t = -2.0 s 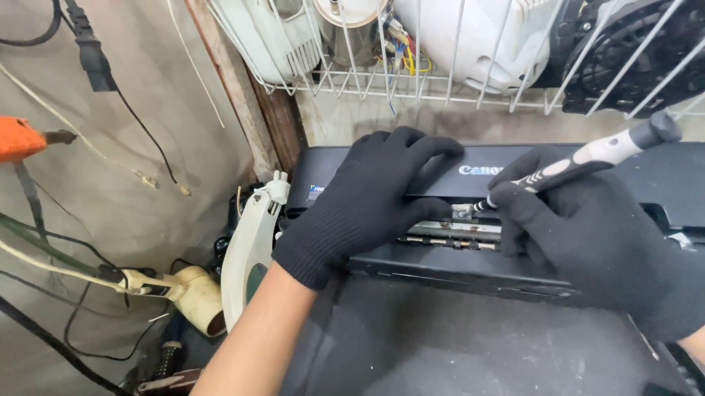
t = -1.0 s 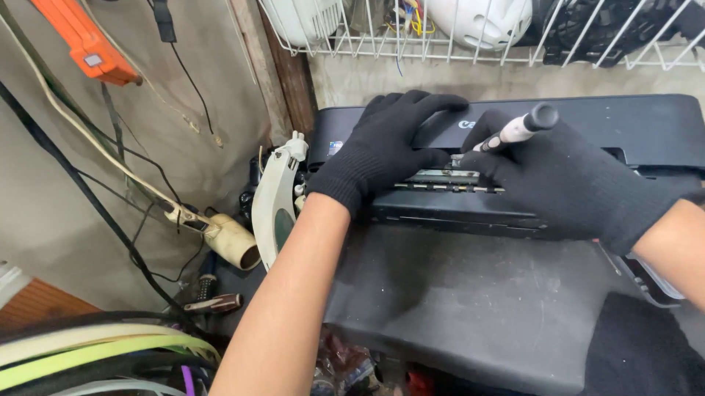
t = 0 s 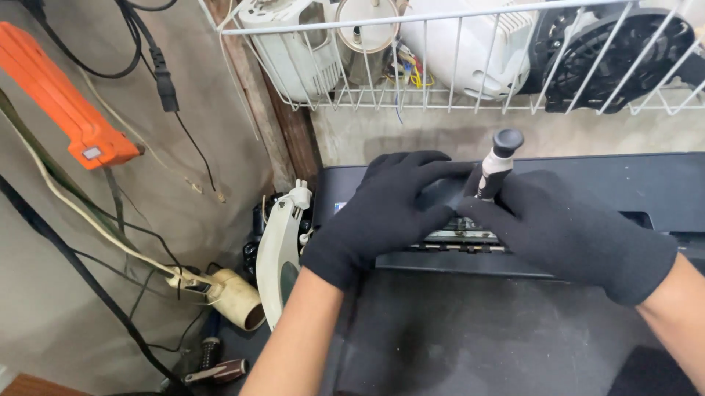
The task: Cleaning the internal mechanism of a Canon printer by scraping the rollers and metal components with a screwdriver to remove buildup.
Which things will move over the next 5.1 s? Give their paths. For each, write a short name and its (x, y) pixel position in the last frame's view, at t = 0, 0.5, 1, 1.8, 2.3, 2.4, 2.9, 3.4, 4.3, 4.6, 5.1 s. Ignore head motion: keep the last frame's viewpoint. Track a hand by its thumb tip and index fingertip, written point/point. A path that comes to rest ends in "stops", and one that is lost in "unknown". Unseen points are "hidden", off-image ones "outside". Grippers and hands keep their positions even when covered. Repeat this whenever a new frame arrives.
white and black precision screwdriver: (492, 176) (497, 153) (495, 125) (499, 184) (498, 155) (499, 154) (502, 158) (512, 143) (508, 171) (505, 171) (502, 174)
black Canon printer: (507, 225) (510, 215) (498, 202) (506, 219) (504, 217) (506, 215) (502, 214) (504, 209) (500, 213) (500, 212) (493, 215)
left hand: (454, 211)/(472, 172) (484, 122)/(483, 149) (456, 140)/(444, 163) (483, 223)/(486, 201) (483, 212)/(487, 196) (484, 211)/(483, 195) (480, 215)/(479, 197) (477, 205)/(482, 189) (472, 204)/(480, 196) (475, 207)/(477, 196) (477, 203)/(482, 194)
right hand: (462, 205)/(502, 231) (465, 190)/(506, 216) (463, 161)/(475, 167) (472, 219)/(475, 200) (474, 191)/(492, 167) (477, 187)/(491, 164) (482, 188)/(479, 179) (484, 171)/(484, 170) (482, 188)/(472, 184) (480, 189)/(469, 183) (475, 192)/(479, 179)

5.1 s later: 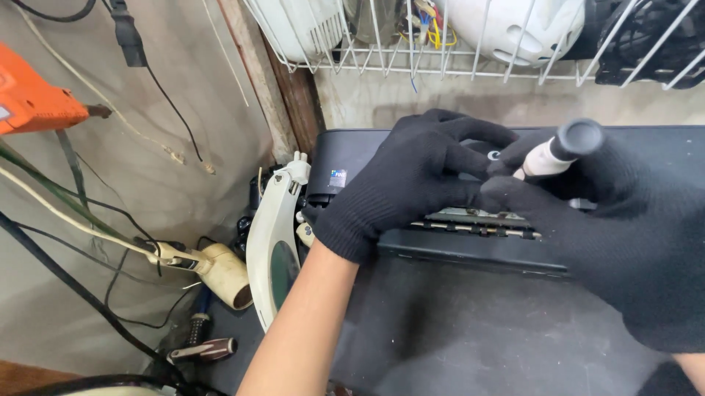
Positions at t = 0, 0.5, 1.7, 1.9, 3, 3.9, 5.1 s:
white and black precision screwdriver: (542, 162) (558, 151) (565, 168) (561, 169) (558, 153) (610, 136) (684, 172)
left hand: (504, 195)/(511, 183) (500, 195)/(506, 180) (492, 182)/(498, 163) (493, 182)/(499, 163) (484, 183)/(500, 138) (475, 160)/(492, 151) (518, 226)/(531, 172)
right hand: (503, 182)/(510, 166) (511, 174)/(515, 168) (512, 187)/(509, 188) (510, 189)/(509, 192) (500, 161)/(506, 191) (567, 106)/(555, 171) outside/(640, 162)

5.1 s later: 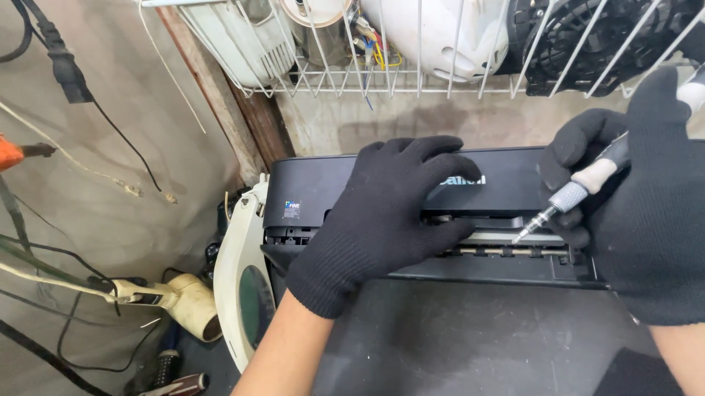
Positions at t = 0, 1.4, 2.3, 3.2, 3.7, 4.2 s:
white and black precision screwdriver: (604, 167) (555, 186) (497, 178) (466, 170) (504, 172) (500, 183)
black Canon printer: (479, 222) (472, 216) (475, 214) stops
left hand: (467, 229)/(473, 177) (435, 219)/(460, 161) (456, 227)/(460, 197) (457, 222)/(461, 201) (456, 210)/(465, 192) (455, 210)/(464, 191)
right hand: (660, 73)/(567, 161) (510, 152)/(492, 191) (431, 175)/(453, 199) (454, 180)/(452, 172) (460, 187)/(476, 185) (459, 183)/(465, 187)

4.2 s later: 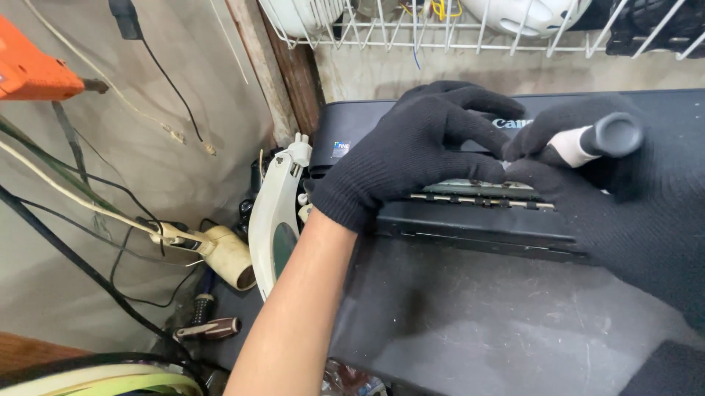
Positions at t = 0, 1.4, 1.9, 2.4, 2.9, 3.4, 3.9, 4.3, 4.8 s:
white and black precision screwdriver: (568, 148) (581, 180) (570, 145) (557, 174) (540, 148) (564, 138) (564, 149) (573, 109) (552, 164)
left hand: (507, 179)/(518, 159) (506, 173)/(513, 160) (500, 177)/(510, 161) (502, 178)/(514, 167) (501, 166)/(506, 165) (482, 151)/(498, 106) (495, 143)/(501, 101) (493, 149)/(502, 105) (489, 153)/(503, 106)
right hand: (518, 147)/(525, 152) (531, 192)/(527, 201) (510, 152)/(522, 152) (513, 177)/(513, 179) (499, 169)/(496, 168) (581, 121)/(539, 180) (584, 111)/(556, 183) (601, 69)/(557, 156) (567, 140)/(559, 189)

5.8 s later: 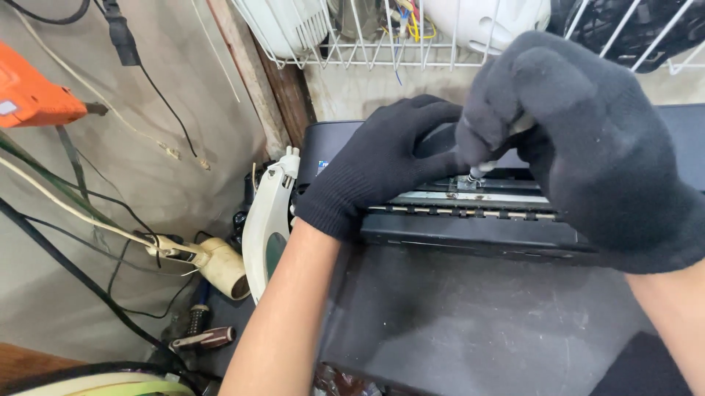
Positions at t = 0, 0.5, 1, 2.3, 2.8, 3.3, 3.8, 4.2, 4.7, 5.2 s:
white and black precision screwdriver: (515, 128) hidden hidden hidden (489, 152) (540, 126) (523, 111) (513, 110) (500, 115) (497, 126)
black Canon printer: (507, 191) (510, 181) (513, 173) (504, 179) (505, 179) (498, 185) stops
left hand: (471, 163)/(472, 129) (472, 152)/(476, 115) (460, 137)/(454, 129) (464, 150)/(469, 124) (463, 165)/(481, 115) (454, 174)/(480, 125) (454, 175)/(477, 123) (454, 176)/(475, 119) (457, 173)/(477, 119) (458, 169)/(475, 118)
right hand: (511, 63)/(529, 129) (504, 62)/(552, 121) (468, 11)/(456, 116) (453, 95)/(480, 175) (553, 37)/(573, 107) (566, 63)/(545, 116) (487, 95)/(509, 133) (469, 126)/(550, 155) (520, 140)/(446, 114) (509, 148)/(455, 141)

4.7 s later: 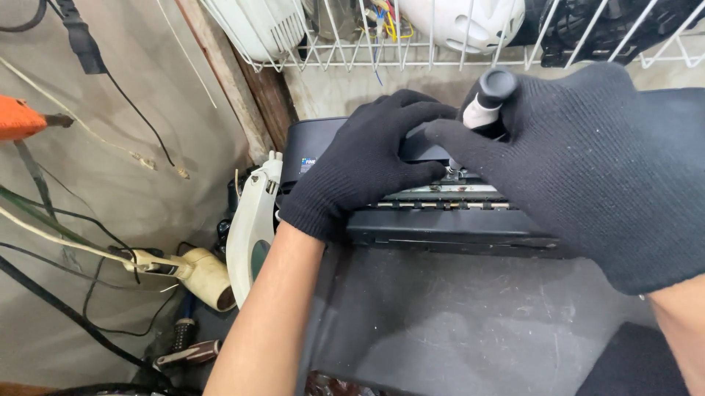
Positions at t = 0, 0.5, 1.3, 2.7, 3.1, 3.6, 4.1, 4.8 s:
white and black precision screwdriver: (479, 114) (477, 125) (487, 111) (490, 116) (495, 106) (471, 134) (495, 97) (506, 108)
black Canon printer: (479, 183) (480, 182) (484, 180) (493, 174) (488, 175) (485, 176) stops
right hand: (500, 139)/(426, 115) (490, 147)/(437, 142) (441, 116)/(464, 138) (445, 134)/(478, 134) (445, 140)/(478, 143) (440, 155)/(455, 148) (460, 133)/(465, 138) (454, 143)/(465, 140)

